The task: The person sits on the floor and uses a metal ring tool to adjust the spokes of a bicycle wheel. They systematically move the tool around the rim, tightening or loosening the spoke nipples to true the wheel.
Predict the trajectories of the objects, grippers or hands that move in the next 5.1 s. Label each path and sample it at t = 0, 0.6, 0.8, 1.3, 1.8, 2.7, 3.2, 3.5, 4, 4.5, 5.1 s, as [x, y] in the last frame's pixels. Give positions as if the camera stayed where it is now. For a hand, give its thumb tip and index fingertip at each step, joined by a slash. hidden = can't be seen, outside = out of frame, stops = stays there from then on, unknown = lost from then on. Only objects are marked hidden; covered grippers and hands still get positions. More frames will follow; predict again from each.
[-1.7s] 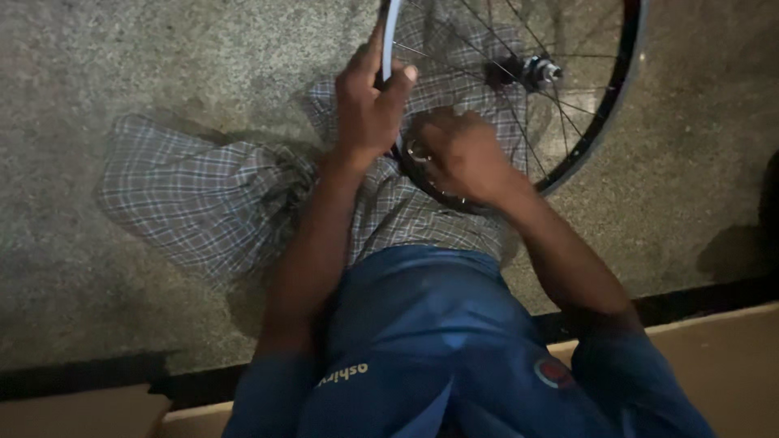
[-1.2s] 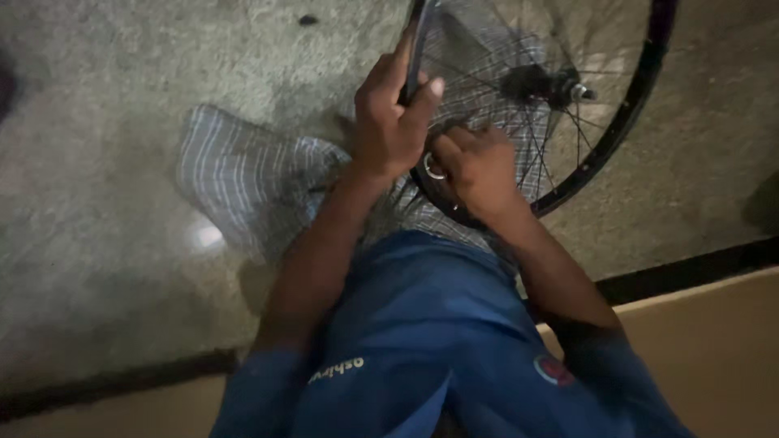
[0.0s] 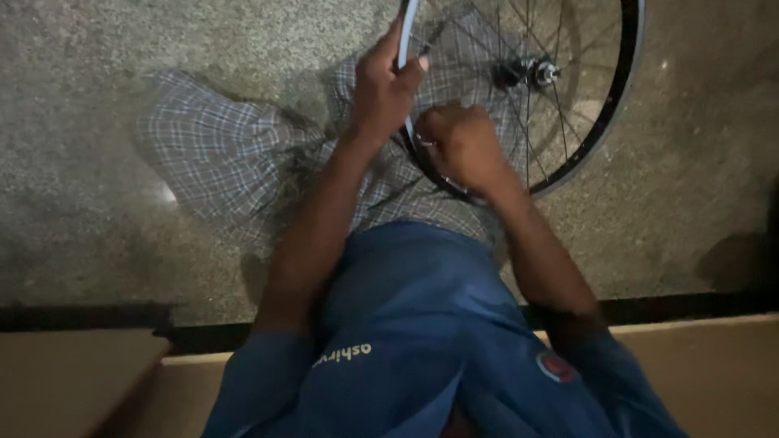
black spoked bicycle wheel: [521, 68] [538, 74] [535, 70] [525, 73] [530, 84] [537, 78] [544, 83] [547, 80] [549, 81] [560, 80] [548, 86]
metal ring spoke wrench: [425, 142] [428, 137] [429, 135] [424, 135] [428, 154] [416, 125] stops
left hand: [423, 59]/[408, 5] [426, 62]/[413, 5] [426, 60]/[412, 2] [427, 63]/[410, 4] [424, 43]/outside [420, 43]/outside [419, 44]/outside [419, 43]/[409, 0] [419, 43]/outside [418, 46]/outside [421, 50]/[410, 2]
right hand: [434, 147]/[425, 122] [436, 156]/[434, 127] [440, 146]/[441, 126] [433, 157]/[430, 136] [433, 160]/[424, 144] [421, 134]/[421, 113] [424, 140]/[420, 117] [425, 139]/[411, 122] [434, 142]/[420, 121] [428, 144]/[422, 119] [426, 140]/[419, 124]

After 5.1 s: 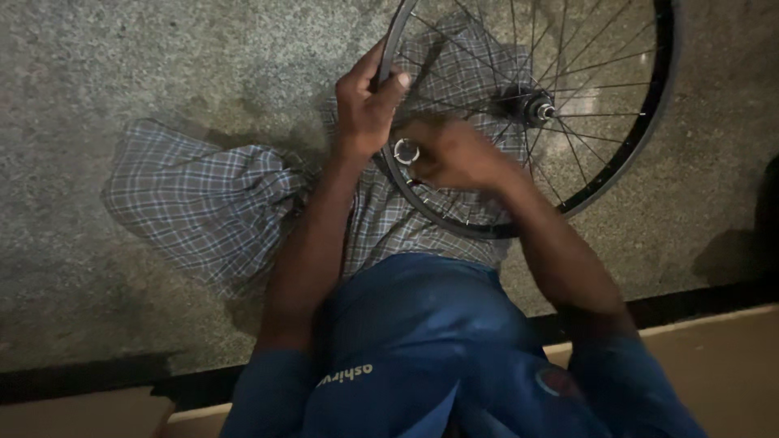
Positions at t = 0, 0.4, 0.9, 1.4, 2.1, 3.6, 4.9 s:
black spoked bicycle wheel: [528, 101] [525, 100] [520, 97] [521, 92] [512, 93] stops
right hand: [414, 160]/[406, 145] [409, 155]/[395, 136] [412, 160]/[411, 146] [414, 147]/[403, 131] [417, 153]/[412, 133] [424, 158]/[428, 143] [416, 150]/[403, 127]

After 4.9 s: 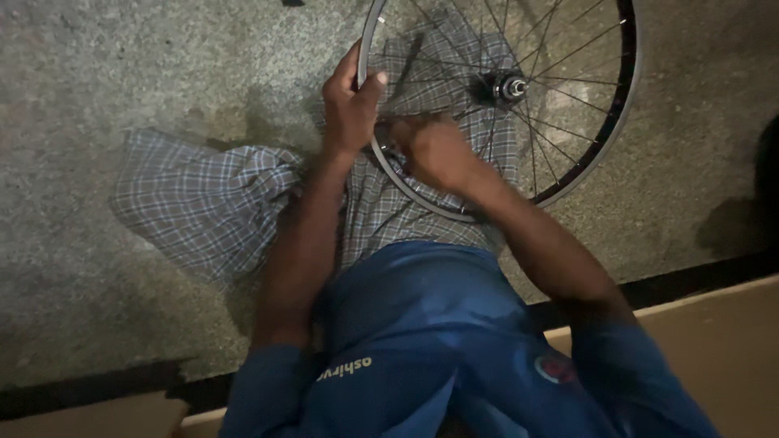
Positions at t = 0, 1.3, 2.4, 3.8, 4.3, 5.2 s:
metal ring spoke wrench: [392, 142] [395, 141] [395, 146] [418, 166] [400, 147] [406, 148]
right hand: [407, 152]/[393, 131] [405, 162]/[399, 146] [408, 162]/[397, 142] [422, 171]/[418, 158] [407, 153]/[406, 143] [416, 163]/[415, 147]

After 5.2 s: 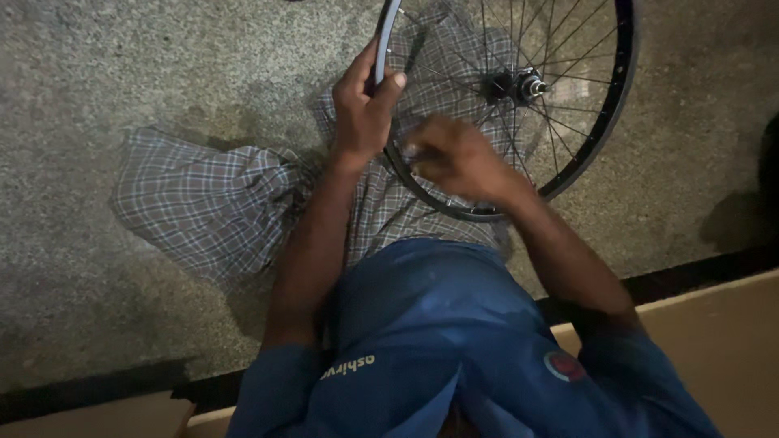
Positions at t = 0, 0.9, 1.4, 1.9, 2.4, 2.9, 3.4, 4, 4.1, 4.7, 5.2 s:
metal ring spoke wrench: [410, 150] [414, 151] [410, 157] [407, 152] [412, 154] [413, 155] [413, 165] [415, 152] [417, 147] [428, 143] [420, 144]
right hand: [420, 165]/[420, 148] [424, 161]/[425, 145] [411, 146]/[414, 137] [411, 155]/[406, 137] [410, 153]/[413, 140] [423, 162]/[411, 138] [420, 167]/[420, 147] [419, 164]/[419, 146] [419, 163]/[423, 152] [420, 154]/[431, 137] [420, 149]/[426, 138]

